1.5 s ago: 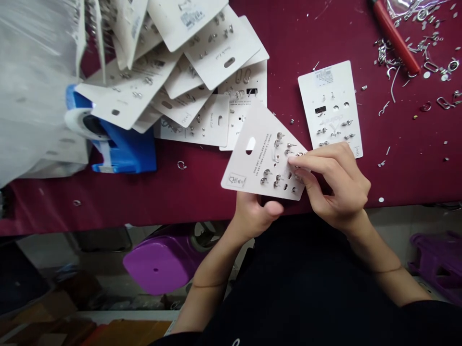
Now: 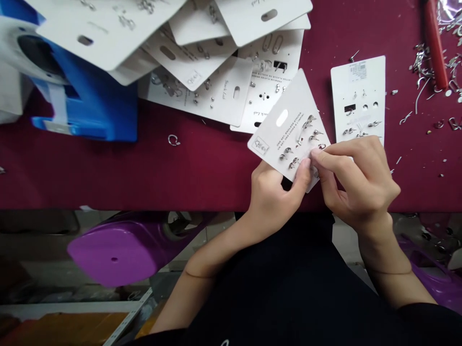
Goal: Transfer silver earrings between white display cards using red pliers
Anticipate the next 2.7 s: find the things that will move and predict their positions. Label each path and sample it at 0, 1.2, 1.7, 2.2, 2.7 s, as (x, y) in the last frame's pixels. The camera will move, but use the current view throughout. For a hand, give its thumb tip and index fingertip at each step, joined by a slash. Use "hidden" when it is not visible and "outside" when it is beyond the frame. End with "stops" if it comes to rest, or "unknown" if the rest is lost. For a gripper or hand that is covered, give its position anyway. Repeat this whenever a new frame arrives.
white earring card with corner logo: (291, 133) (292, 129) (299, 129) (293, 129) (302, 125)
right hand: (318, 158)/(310, 163) (324, 151)/(314, 159) (321, 151)/(319, 170) (326, 151)/(320, 151) (313, 183)/(352, 124)

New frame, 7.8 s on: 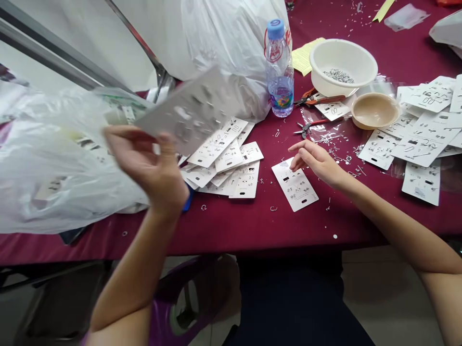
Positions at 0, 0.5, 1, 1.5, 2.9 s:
tall white Stack Edit earring card: (189, 113) (307, 127) (310, 124) (397, 61) (393, 70)
left hand: (158, 128)/(138, 135) (294, 151)/(283, 156) (305, 148)/(300, 147) (274, 130)/(278, 130) (316, 146)/(323, 144)
right hand: (295, 147)/(291, 153) (300, 147)/(297, 142) (298, 152)/(302, 142) (359, 99)/(366, 92) (362, 99)/(368, 97)

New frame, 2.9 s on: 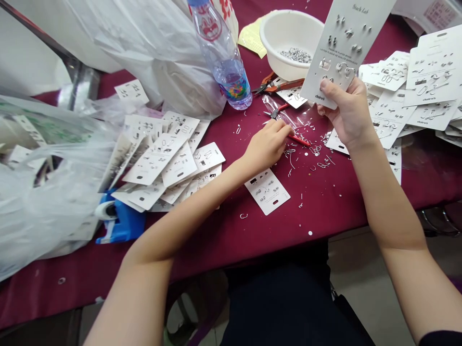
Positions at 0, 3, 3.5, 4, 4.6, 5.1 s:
tall white Stack Edit earring card: (345, 43) (349, 49) (343, 50) (328, 59) (321, 60) (315, 67)
pile of white earring cards: (159, 157) (159, 157) (159, 157) (159, 157) (143, 147) (129, 149)
right hand: (317, 81)/(324, 78) (325, 83)/(335, 78) (319, 86)/(328, 75) (308, 95)/(314, 87) (300, 99)/(307, 96) (294, 104)/(299, 93)

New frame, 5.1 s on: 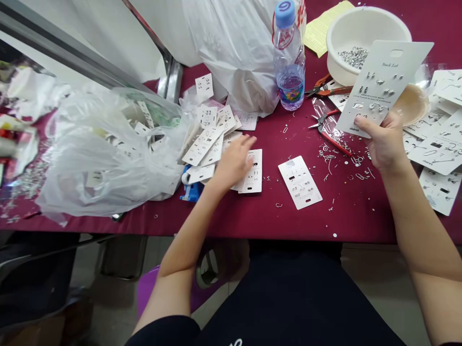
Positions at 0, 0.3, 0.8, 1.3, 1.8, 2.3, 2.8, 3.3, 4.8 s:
tall white Stack Edit earring card: (383, 88) (378, 90) (380, 91) (378, 91) (372, 94) (370, 94) (366, 97) stops
pile of white earring cards: (209, 137) (210, 142) (208, 133) (205, 129) (205, 129) (204, 128) (199, 139) stops
white card with oval link earrings: (252, 171) (252, 165) (248, 169) (248, 169) (248, 169) (248, 169) (248, 169) (252, 167) (254, 154)
left hand: (247, 159)/(252, 143) (257, 176)/(262, 158) (231, 161)/(230, 154) (212, 158)/(217, 149) (196, 156)/(206, 143) (190, 155)/(201, 143) (229, 164)/(233, 156) (264, 188)/(266, 174) (243, 173)/(253, 164)
right hand: (351, 121)/(357, 108) (349, 123)/(357, 115) (350, 123)/(356, 114) (349, 124)/(354, 112) (346, 126)/(352, 116) (345, 126)/(352, 109) (342, 129)/(351, 120) (340, 129)/(356, 128) (341, 128)/(350, 120)

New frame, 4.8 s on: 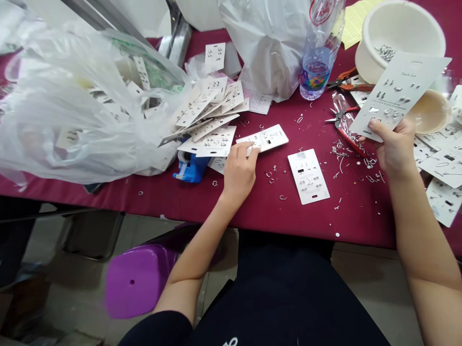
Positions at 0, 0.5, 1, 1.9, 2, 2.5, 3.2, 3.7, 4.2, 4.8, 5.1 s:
tall white Stack Edit earring card: (397, 96) (407, 90) (400, 93) (310, 125) (313, 130) (308, 134) (300, 139) (283, 134) (287, 134) (280, 137) (280, 138)
left hand: (250, 158)/(261, 150) (297, 179)/(299, 159) (298, 148)/(297, 150) (285, 149)/(287, 148) (286, 152)/(286, 151) (291, 156)/(288, 157) (293, 154)/(291, 155) (286, 148)/(283, 151) (287, 148)/(284, 152) (288, 153)/(281, 157) (288, 154)/(281, 157)
right hand: (366, 124)/(373, 118) (369, 120)/(376, 113) (365, 122)/(368, 118) (296, 150)/(297, 147) (297, 154)/(298, 152) (297, 159)/(295, 157) (296, 165)/(292, 152) (346, 136)/(344, 134) (364, 138)/(355, 141) (364, 139)/(361, 139) (372, 136)/(367, 135)

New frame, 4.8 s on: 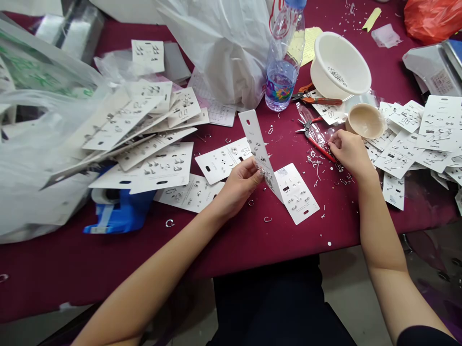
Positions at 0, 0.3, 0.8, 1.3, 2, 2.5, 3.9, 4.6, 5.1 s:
tall white Stack Edit earring card: (260, 154) (259, 155) (259, 153) (259, 153) (256, 152) (257, 152) (268, 166) (264, 178) (274, 165)
tiny earring back: hidden hidden hidden (327, 144) (300, 153) (297, 157) (279, 188) (277, 191) (283, 186)
left hand: (273, 172)/(262, 175) (275, 173)/(262, 176) (272, 173)/(262, 176) (273, 176)/(261, 178) (269, 178)/(265, 177) (271, 178)/(266, 178) (277, 192)/(270, 194) (276, 193)/(267, 198) (281, 192)/(271, 189)
right hand: (332, 146)/(330, 146) (339, 143)/(335, 143) (333, 145)/(330, 146) (325, 144)/(327, 146) (305, 153)/(301, 156) (301, 157)/(298, 158) (278, 192)/(284, 190) (274, 199)/(281, 194) (277, 192)/(283, 191)

